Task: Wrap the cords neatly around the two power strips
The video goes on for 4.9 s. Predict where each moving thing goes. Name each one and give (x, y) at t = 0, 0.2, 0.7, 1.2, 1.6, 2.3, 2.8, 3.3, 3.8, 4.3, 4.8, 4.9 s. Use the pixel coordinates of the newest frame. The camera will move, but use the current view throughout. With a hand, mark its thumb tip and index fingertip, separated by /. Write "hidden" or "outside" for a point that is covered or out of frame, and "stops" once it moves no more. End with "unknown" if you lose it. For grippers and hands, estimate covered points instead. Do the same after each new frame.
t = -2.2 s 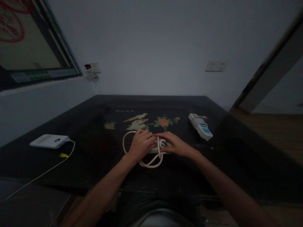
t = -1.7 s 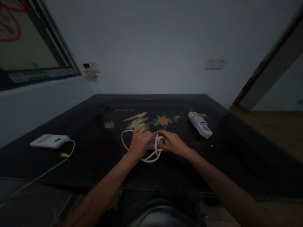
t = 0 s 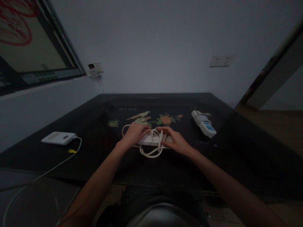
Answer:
white power strip with red switch and cream cord: (155, 139) (154, 140) (155, 140) (156, 140) (156, 140) (159, 140) (171, 134) (170, 138) (169, 137) (168, 141) (167, 139) (167, 139)
left hand: (150, 130)/(151, 131) (142, 124)/(144, 125) (119, 115)/(120, 116) (122, 118)/(122, 117) (125, 120)/(125, 119) (116, 116)/(114, 113) (120, 124)/(123, 122) (127, 127)/(127, 126) (152, 139)/(155, 133) (151, 131)/(153, 130) stops
right hand: (161, 143)/(158, 130) (161, 142)/(159, 131) (161, 143)/(158, 132) (165, 147)/(158, 132) (163, 147)/(157, 131) (166, 141)/(162, 133) (176, 131)/(172, 132) (176, 132)/(172, 135) (177, 129)/(174, 134) (174, 133)/(173, 139) (176, 130)/(176, 133) (177, 129)/(176, 132)

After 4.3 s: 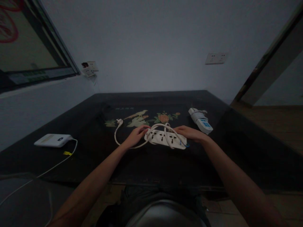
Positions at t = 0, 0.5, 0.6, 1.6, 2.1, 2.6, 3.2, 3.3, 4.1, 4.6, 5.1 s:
white power strip with red switch and cream cord: (166, 139) (165, 137) (164, 137) (162, 137) (162, 136) (164, 133) stops
left hand: (148, 130)/(151, 129) (148, 130)/(150, 129) (148, 130)/(150, 129) (120, 125)/(114, 122) (116, 119)/(116, 121) (71, 112)/(68, 108) (78, 107)/(76, 103) (96, 118)/(101, 109) (153, 127)/(152, 125) (159, 122)/(159, 123) (153, 123)/(152, 113)
right hand: (171, 130)/(171, 137) (174, 128)/(174, 131) (174, 127)/(174, 130) (157, 128)/(152, 124) (158, 124)/(153, 120) (160, 116)/(159, 115) (162, 115)/(160, 115) stops

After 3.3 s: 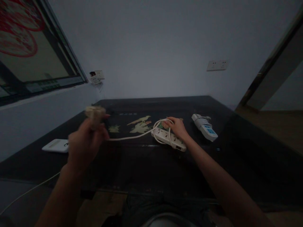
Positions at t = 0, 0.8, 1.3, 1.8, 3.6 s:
left hand: (103, 126)/(108, 117) (156, 134)/(155, 131) (162, 129)/(162, 130) (157, 129)/(155, 120) (153, 128)/(158, 131)

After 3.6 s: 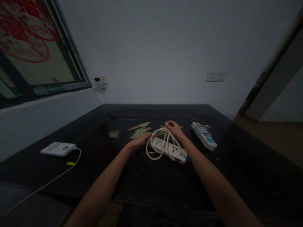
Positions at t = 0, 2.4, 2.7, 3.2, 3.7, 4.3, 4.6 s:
left hand: (153, 135)/(158, 138) (156, 157)/(158, 145) stops

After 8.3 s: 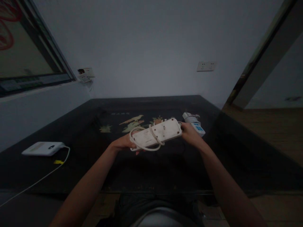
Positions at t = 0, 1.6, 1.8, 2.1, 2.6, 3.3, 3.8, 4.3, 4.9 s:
white power strip with red switch and cream cord: (156, 134) (150, 125) (150, 126) (151, 127) (153, 130) (154, 134) (153, 131) (154, 135) (152, 135)
left hand: (135, 147)/(149, 136) (139, 124)/(145, 127) (140, 125)/(144, 128) unknown
right hand: (171, 131)/(167, 129) (163, 131)/(163, 125) (163, 132)/(164, 127) (161, 137)/(163, 131) (162, 139)/(163, 136) (161, 157)/(158, 154) (158, 144)/(165, 114) (156, 143)/(158, 126) (154, 143)/(158, 126)

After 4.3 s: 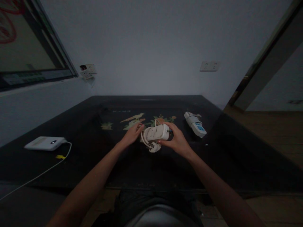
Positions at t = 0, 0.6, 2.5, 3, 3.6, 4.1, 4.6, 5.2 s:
white power strip with red switch and cream cord: (156, 133) (154, 133) (166, 128) (170, 144) (171, 144) (172, 149) (167, 157) (163, 151)
left hand: (144, 125)/(145, 126) (157, 151)/(153, 145) unknown
right hand: (158, 141)/(161, 125) (156, 141)/(160, 125) (171, 135)/(171, 121) (185, 153)/(172, 144) (185, 155)/(175, 144) (191, 159)/(177, 154) (187, 165)/(175, 162) (179, 155)/(169, 143)

